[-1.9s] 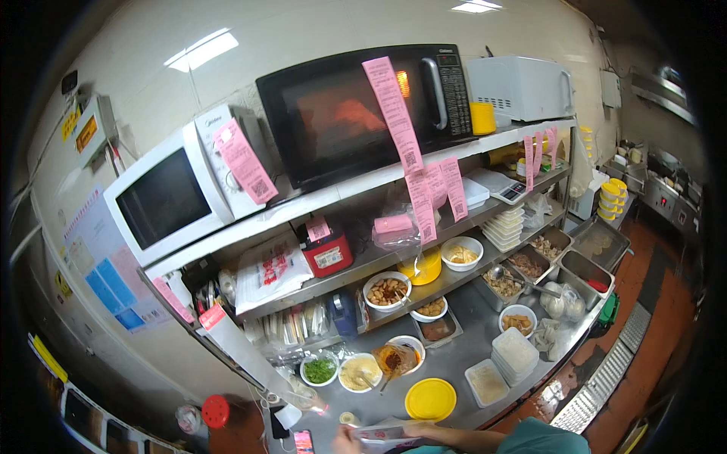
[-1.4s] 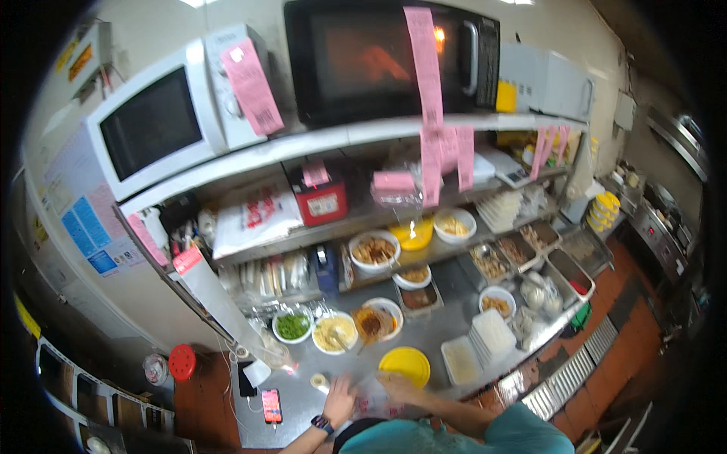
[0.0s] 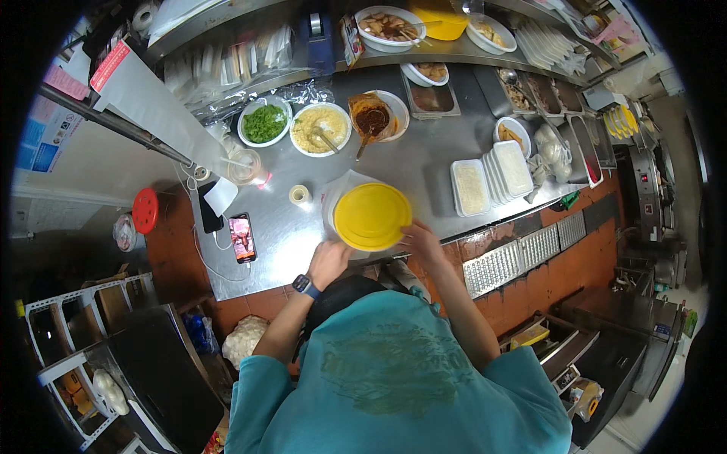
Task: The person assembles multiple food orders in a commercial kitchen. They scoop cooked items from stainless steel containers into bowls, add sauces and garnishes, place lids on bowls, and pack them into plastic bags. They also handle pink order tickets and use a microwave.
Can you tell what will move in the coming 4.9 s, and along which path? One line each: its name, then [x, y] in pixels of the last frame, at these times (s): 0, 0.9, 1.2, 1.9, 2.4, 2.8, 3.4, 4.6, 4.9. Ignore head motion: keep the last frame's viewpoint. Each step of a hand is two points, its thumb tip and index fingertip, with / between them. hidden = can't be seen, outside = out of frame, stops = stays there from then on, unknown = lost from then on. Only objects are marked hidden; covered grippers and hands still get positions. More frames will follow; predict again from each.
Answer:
yellow-lidded takeout bowl: [371, 216] [341, 220] stops
plastic bag with red print: [344, 210] [346, 220] [345, 220] [336, 218] [339, 222] [338, 220] [315, 221] [334, 221] [331, 219]
rectangular box of rice: [469, 186] [469, 186] [469, 186] [334, 217] stops
wrapped utensil packet: hidden hidden hidden hidden hidden hidden [360, 206] [324, 211] [324, 211]
left hand: [352, 251]/[353, 250] [298, 216]/[302, 212] [302, 212]/[298, 203] [332, 269]/[335, 262] [230, 63]/[215, 54] [221, 65]/[214, 60] [370, 253]/[359, 247] [292, 227]/[291, 231] [295, 228]/[293, 231]
right hand: [403, 229]/[396, 224] [406, 199]/[407, 188] [466, 201]/[490, 203] [351, 231]/[355, 199] [384, 201]/[383, 196] [379, 195]/[380, 189] [366, 209]/[360, 189] [488, 54]/[475, 42] outside

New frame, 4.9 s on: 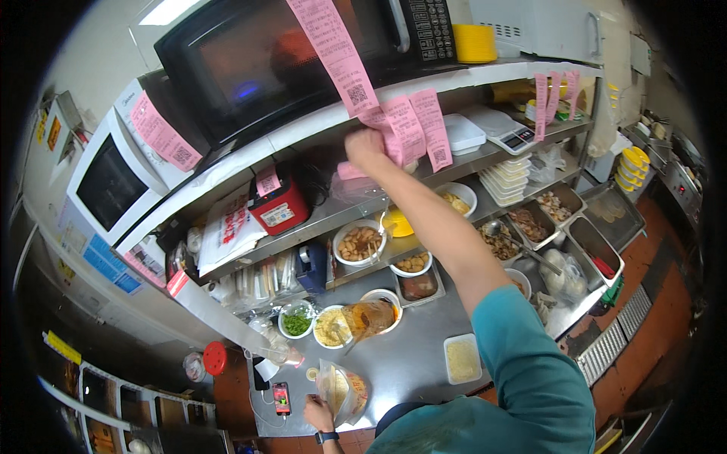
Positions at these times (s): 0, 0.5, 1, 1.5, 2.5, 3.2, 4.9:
small clear plastic cup: hidden [352, 142] [386, 390] [365, 370] [357, 282] [351, 281] [357, 278]
left hand: [318, 397]/[316, 399] [323, 402]/[311, 396] [401, 403]/[391, 376] [370, 369]/[369, 362] [367, 291]/[347, 289] [365, 289]/[342, 285] [365, 280]/[346, 279]
right hand: [354, 152]/[355, 147] [361, 149]/[360, 146] [403, 377]/[395, 380] [398, 230]/[402, 235] [384, 243]/[392, 247] [383, 237]/[388, 246] [383, 240]/[385, 239]

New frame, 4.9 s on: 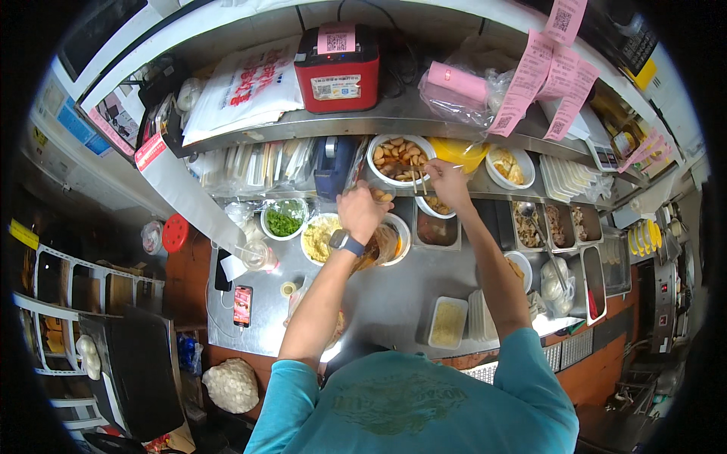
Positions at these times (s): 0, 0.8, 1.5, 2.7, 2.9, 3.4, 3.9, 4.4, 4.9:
plastic bag with red print: [321, 318] [321, 318] [321, 318] [321, 318] [321, 318] [321, 318] [321, 318] [310, 323] [299, 327]
small clear plastic cup: [382, 197] [381, 200] [394, 327] [358, 335] [364, 337] [374, 346] [369, 339] [317, 320] hidden
left hand: [390, 204]/[369, 193] [390, 206]/[364, 196] [386, 353]/[374, 326] [350, 321]/[354, 325] [353, 325]/[355, 323] [364, 341]/[372, 327] [359, 324]/[359, 323] [288, 314]/[283, 322] [291, 316]/[296, 316]
right hand: [428, 167]/[428, 166] [427, 168]/[432, 164] [402, 313]/[385, 315] [360, 326]/[365, 324] [367, 333]/[368, 322] [384, 339]/[387, 330] [373, 327]/[374, 325] [329, 311]/[343, 304] [320, 337]/[313, 321]

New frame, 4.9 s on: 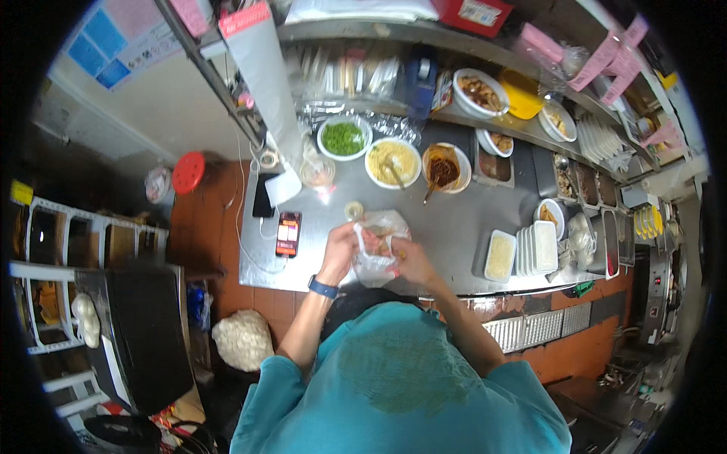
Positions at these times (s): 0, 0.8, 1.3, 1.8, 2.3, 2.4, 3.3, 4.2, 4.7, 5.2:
plastic bag with red print: [378, 246] [385, 254] [382, 252] [391, 252] [396, 250] [396, 248] [370, 255] [380, 241] [380, 248] [383, 259]
long pink order ticket: hidden hidden hidden hidden hidden [668, 88] [439, 267] [439, 267] [439, 267] [430, 267]
red sealing sticker: hidden hidden hidden hidden hidden hidden [230, 22] [432, 242] [394, 228] hidden
left hand: [363, 236]/[371, 236] [367, 234]/[376, 227] [353, 226]/[356, 223] [362, 230]/[360, 227] [362, 230]/[358, 231] [361, 227]/[358, 226] [251, 42]/[241, 41] [392, 250]/[390, 222] [383, 230]/[382, 229] [387, 233]/[390, 223]
right hand: [392, 262]/[384, 244] [380, 232]/[374, 212] [397, 255]/[398, 248] unknown

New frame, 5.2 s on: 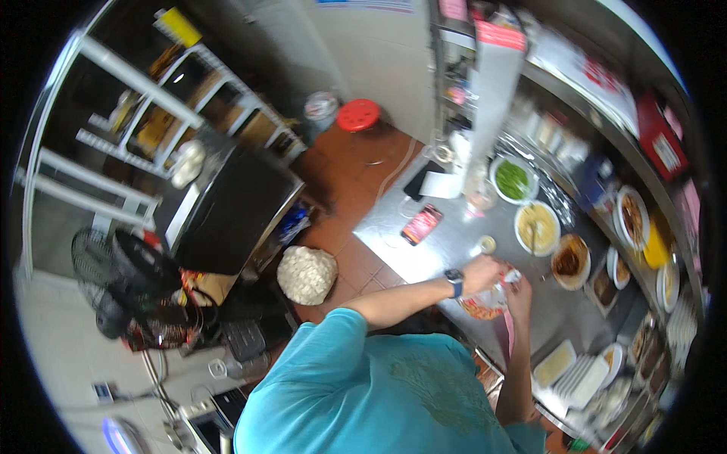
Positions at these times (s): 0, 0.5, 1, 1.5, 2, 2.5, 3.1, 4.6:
plastic bag with red print: [487, 296] [481, 288] [289, 137] [209, 84] hidden hidden [197, 88] [197, 88]
long pink order ticket: [509, 329] [490, 332] [262, 147] [211, 108] hidden hidden hidden hidden
left hand: [497, 279]/[505, 273] [425, 257]/[426, 253] [285, 246]/[286, 245] [309, 282]/[311, 282] [319, 262]/[328, 267] [351, 326]/[359, 323] unknown
right hand: [501, 283]/[505, 273] [496, 287]/[500, 277] [288, 106]/[296, 106] [207, 70]/[209, 73] [177, 125]/[177, 127] [277, 279]/[279, 279] [392, 362]/[390, 359] unknown

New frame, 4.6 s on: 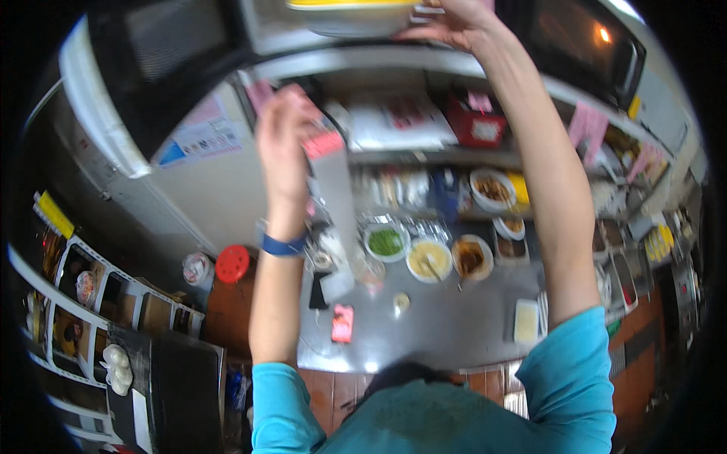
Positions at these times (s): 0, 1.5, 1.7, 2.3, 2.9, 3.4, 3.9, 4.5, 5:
yellow-lidded takeout bowl: [352, 14] [463, 333] [488, 321] [488, 321] [488, 321] [488, 321] [488, 321] [481, 336] [426, 330]
plastic bag with red print: hidden hidden hidden [396, 120] [426, 354] [417, 351] [425, 340] stops
left hand: [292, 102]/[303, 92] [460, 293]/[457, 292] [431, 207]/[431, 208] [417, 94]/[407, 95] [420, 335]/[422, 333] [394, 343]/[400, 339] [417, 339]/[421, 322] [419, 354]/[421, 353] [411, 356]/[410, 356]
right hand: outside [467, 317]/[471, 318] [478, 328]/[477, 330] [488, 345]/[488, 345] [437, 339]/[435, 337] [430, 358]/[427, 353] [482, 346]/[484, 346] [498, 359]/[492, 357] [447, 353]/[447, 341]

